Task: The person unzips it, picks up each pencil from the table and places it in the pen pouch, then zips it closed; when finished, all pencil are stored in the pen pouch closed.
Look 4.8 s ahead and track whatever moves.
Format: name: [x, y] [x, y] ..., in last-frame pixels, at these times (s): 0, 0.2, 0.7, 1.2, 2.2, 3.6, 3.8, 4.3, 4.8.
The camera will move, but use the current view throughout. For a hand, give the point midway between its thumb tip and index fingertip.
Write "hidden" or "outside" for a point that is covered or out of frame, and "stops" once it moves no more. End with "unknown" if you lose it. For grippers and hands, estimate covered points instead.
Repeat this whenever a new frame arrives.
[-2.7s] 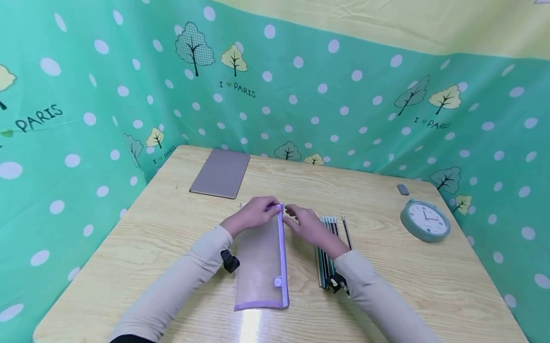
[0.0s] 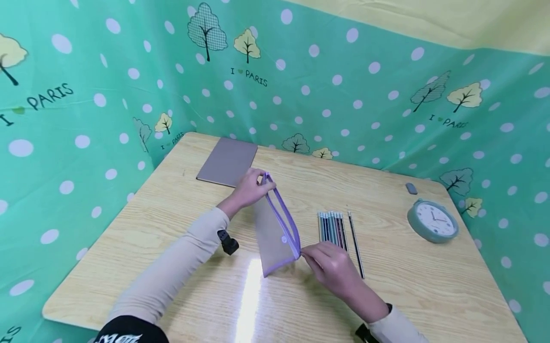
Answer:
translucent purple zip pouch: [277, 229] [283, 221] [289, 216] [287, 215] [280, 211] [279, 205] stops
black striped pencil: [356, 244] [356, 244] [356, 244] [356, 244] [360, 242] [290, 190] stops
left hand: [267, 180] [269, 179] [276, 193] [276, 202] [272, 196] [269, 193] stops
right hand: [298, 254] [298, 252] [287, 252] [285, 250] [358, 221] [296, 171] [295, 174] [289, 178] [287, 181]

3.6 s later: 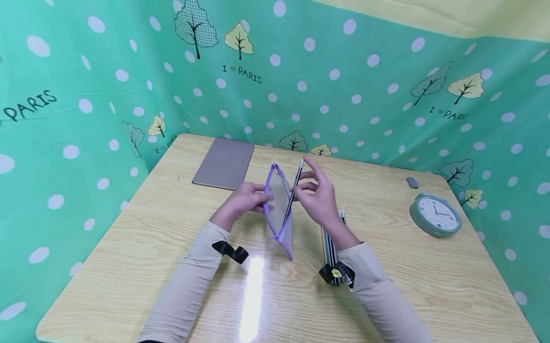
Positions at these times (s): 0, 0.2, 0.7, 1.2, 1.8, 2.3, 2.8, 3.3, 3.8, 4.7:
black striped pencil: [292, 195] [293, 197] [293, 196] [290, 196] [278, 208] [280, 203] [278, 202] [279, 203] [281, 202] [281, 198]
black striped pencil: [350, 245] [350, 245] [350, 245] [350, 245] [350, 245] [350, 245] [350, 245] [351, 245] [356, 231] [346, 205]
right hand: [296, 172] [296, 176] [290, 180] [287, 183] [290, 182] [336, 189] [346, 217] [343, 219] [355, 201] [361, 179]

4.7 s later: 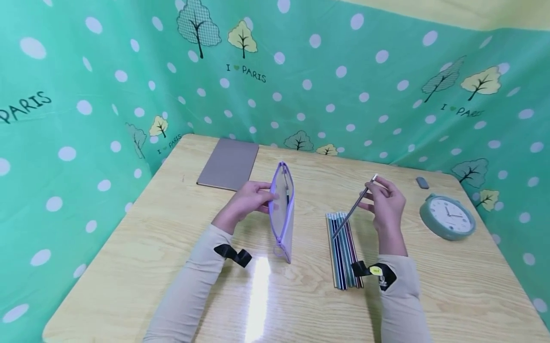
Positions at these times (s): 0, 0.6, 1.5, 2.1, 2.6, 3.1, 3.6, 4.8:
translucent purple zip pouch: [282, 209] [283, 208] [284, 208] [286, 208] [291, 209] [293, 209] [295, 210] [289, 211]
black striped pencil: [287, 201] [288, 201] [288, 204] [288, 208] [290, 209] [294, 211] [296, 213] hidden
black striped pencil: [354, 208] [346, 195] [319, 195] [314, 199] [313, 203] [312, 205] [309, 206] [294, 208]
right hand: [370, 180] [368, 175] [343, 174] [332, 178] [322, 183] [317, 185] [311, 188] [316, 189]

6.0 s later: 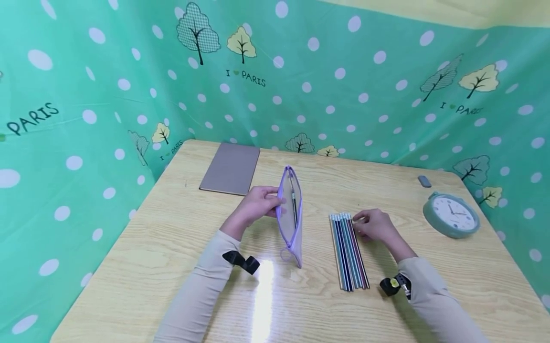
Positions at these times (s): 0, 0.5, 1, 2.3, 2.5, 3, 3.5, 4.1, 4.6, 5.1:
black striped pencil: [359, 251] [358, 251] [363, 253] [350, 200] [348, 200] [338, 197] [323, 197] [317, 202] [313, 204] [306, 206]
right hand: [352, 226] [349, 226] [352, 223] [362, 173] [362, 173] [356, 172] [343, 173] [328, 177] [317, 183] [307, 189]

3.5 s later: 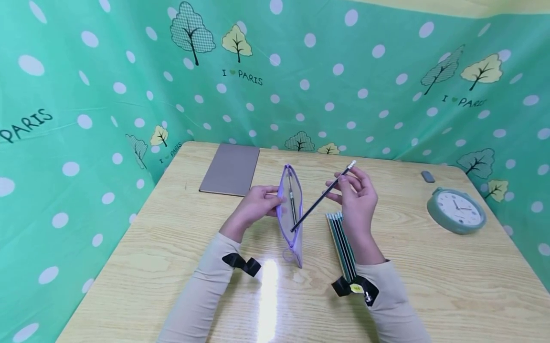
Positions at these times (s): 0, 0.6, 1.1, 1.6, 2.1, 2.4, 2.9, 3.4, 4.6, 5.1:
black striped pencil: [323, 196] [317, 201] [312, 203] [306, 206] [303, 209] [302, 210] [304, 211] [300, 216] [297, 215] hidden
right hand: [342, 171] [327, 176] [316, 181] [306, 188] [301, 193] [300, 195] [301, 194] [301, 195] [338, 205] [348, 229]

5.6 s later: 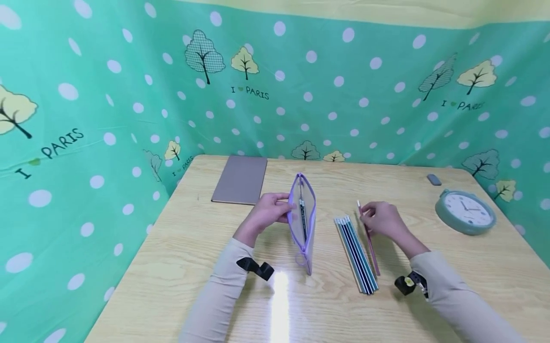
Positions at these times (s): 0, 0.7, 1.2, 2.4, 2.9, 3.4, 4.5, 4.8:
red striped pencil: [369, 238] [349, 193] [348, 192] [329, 197] [318, 204] [313, 208] [310, 208] [306, 219]
right hand: [360, 216] [358, 171] [357, 170] [340, 172] [326, 180] [313, 188] [307, 193] [308, 192]

